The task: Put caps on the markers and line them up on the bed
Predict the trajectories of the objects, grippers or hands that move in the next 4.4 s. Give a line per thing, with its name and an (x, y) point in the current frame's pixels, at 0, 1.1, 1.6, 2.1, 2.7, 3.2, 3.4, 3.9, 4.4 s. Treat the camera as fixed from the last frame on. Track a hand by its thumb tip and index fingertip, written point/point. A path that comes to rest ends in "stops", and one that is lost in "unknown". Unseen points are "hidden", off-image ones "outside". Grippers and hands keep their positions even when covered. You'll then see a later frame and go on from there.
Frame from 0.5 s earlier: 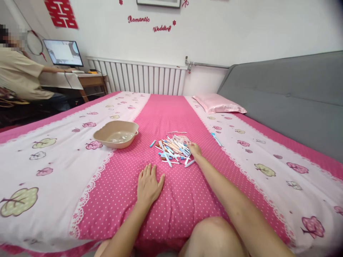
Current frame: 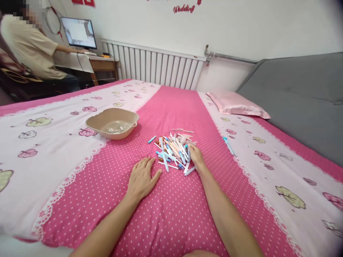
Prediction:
pale blue marker lower barrel: (166, 164) (162, 160) (159, 165) (166, 170) (168, 173) (168, 174) (169, 173) (167, 171) (167, 171)
thin white marker refill: hidden (184, 150) (190, 142) (192, 143) (186, 153) (179, 160) (176, 162) (169, 164) (169, 163)
left hand: (159, 170)/(154, 159) (163, 164)/(162, 167) (162, 169)/(160, 170) (166, 174)/(164, 173) (168, 175)/(168, 174) (169, 177)/(168, 176) (169, 177)/(169, 176) (167, 176)/(166, 174) (167, 175)/(166, 175)
right hand: (188, 145)/(184, 147) (185, 155)/(185, 150) (195, 141)/(194, 140) (205, 135)/(201, 136) (197, 139)/(192, 141) (186, 145)/(182, 144) (181, 149)/(176, 147) (173, 157)/(167, 153) (194, 151)/(190, 147)

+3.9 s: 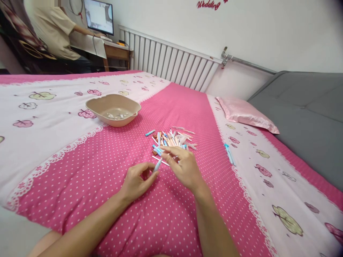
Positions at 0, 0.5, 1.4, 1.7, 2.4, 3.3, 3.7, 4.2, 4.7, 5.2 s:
blue marker upper barrel: hidden hidden (177, 156) (179, 154) (174, 147) (170, 148) (167, 150) (165, 152) stops
right hand: (166, 153)/(160, 148) (190, 151)/(187, 146) (180, 160)/(179, 154) (179, 159)/(179, 153) (171, 149)/(169, 147) (167, 151)/(165, 148) (164, 154)/(162, 151) (163, 157)/(160, 153) (161, 159)/(159, 154) (160, 160)/(161, 156)

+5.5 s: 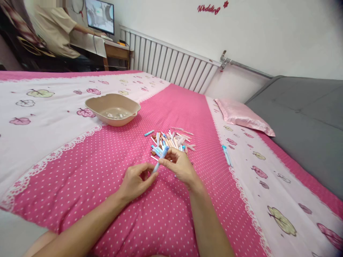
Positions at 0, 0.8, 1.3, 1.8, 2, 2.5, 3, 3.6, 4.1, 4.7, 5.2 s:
right hand: (157, 160)/(162, 159) (156, 164)/(156, 163) (154, 167)/(154, 157) (157, 163)/(158, 160) (156, 164)/(159, 159) (157, 163)/(156, 160) (158, 165)/(156, 160) (158, 165)/(155, 161) (157, 165)/(154, 160) (153, 165)/(156, 165) (154, 164)/(155, 164)

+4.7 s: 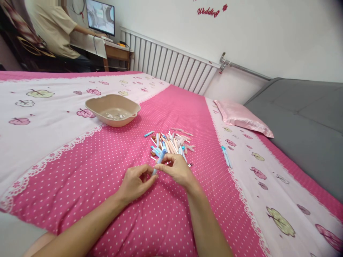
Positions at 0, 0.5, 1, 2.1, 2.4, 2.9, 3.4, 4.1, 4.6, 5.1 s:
small blue marker cap: hidden hidden hidden (171, 167) (171, 167) (171, 166) (171, 158) (172, 148) stops
left hand: (156, 175)/(152, 178) (156, 175)/(157, 172) (154, 172)/(157, 173) (156, 172)/(152, 175) (156, 172)/(153, 173) (156, 173)/(153, 173) (156, 173)/(153, 173) (157, 174)/(154, 174) (157, 174)/(153, 176) (158, 176)/(153, 178)
right hand: (153, 166)/(156, 166) (154, 165)/(155, 164) (154, 164)/(155, 164) (171, 154)/(170, 150) (180, 160)/(176, 157) (173, 168)/(169, 164) (171, 161)/(169, 156) (170, 151)/(172, 145) stops

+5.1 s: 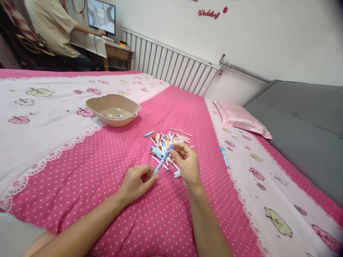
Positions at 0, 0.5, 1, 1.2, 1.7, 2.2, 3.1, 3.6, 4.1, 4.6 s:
pale blue marker lower barrel: (158, 169) (158, 169) (156, 169) (156, 167) (155, 166) (141, 159) (138, 158) (136, 155) (169, 157) (187, 160)
blue marker upper barrel: (165, 157) (165, 157) (162, 155) (161, 154) (160, 154) (137, 146) (133, 145) (130, 143) (167, 145) (191, 146)
small blue marker cap: (171, 148) (170, 148) (165, 148) (164, 147) (162, 146) (134, 139) (128, 137) (124, 135) (165, 135) (196, 136)
left hand: (158, 176)/(153, 178) (158, 177)/(153, 179) (157, 175)/(154, 176) (157, 174)/(155, 175) (156, 174)/(154, 172) (148, 164)/(144, 162) (146, 161)/(141, 164) (145, 160)/(140, 161) (144, 167)/(141, 167) (131, 214)/(134, 202)
right hand: (170, 150)/(172, 146) (170, 151)/(171, 147) (168, 152)/(165, 145) (166, 154)/(164, 143) (163, 155)/(164, 141) (149, 171)/(148, 164) (144, 173)/(144, 170) (142, 169)/(142, 168) (167, 163)/(169, 161) (185, 165)/(185, 164)

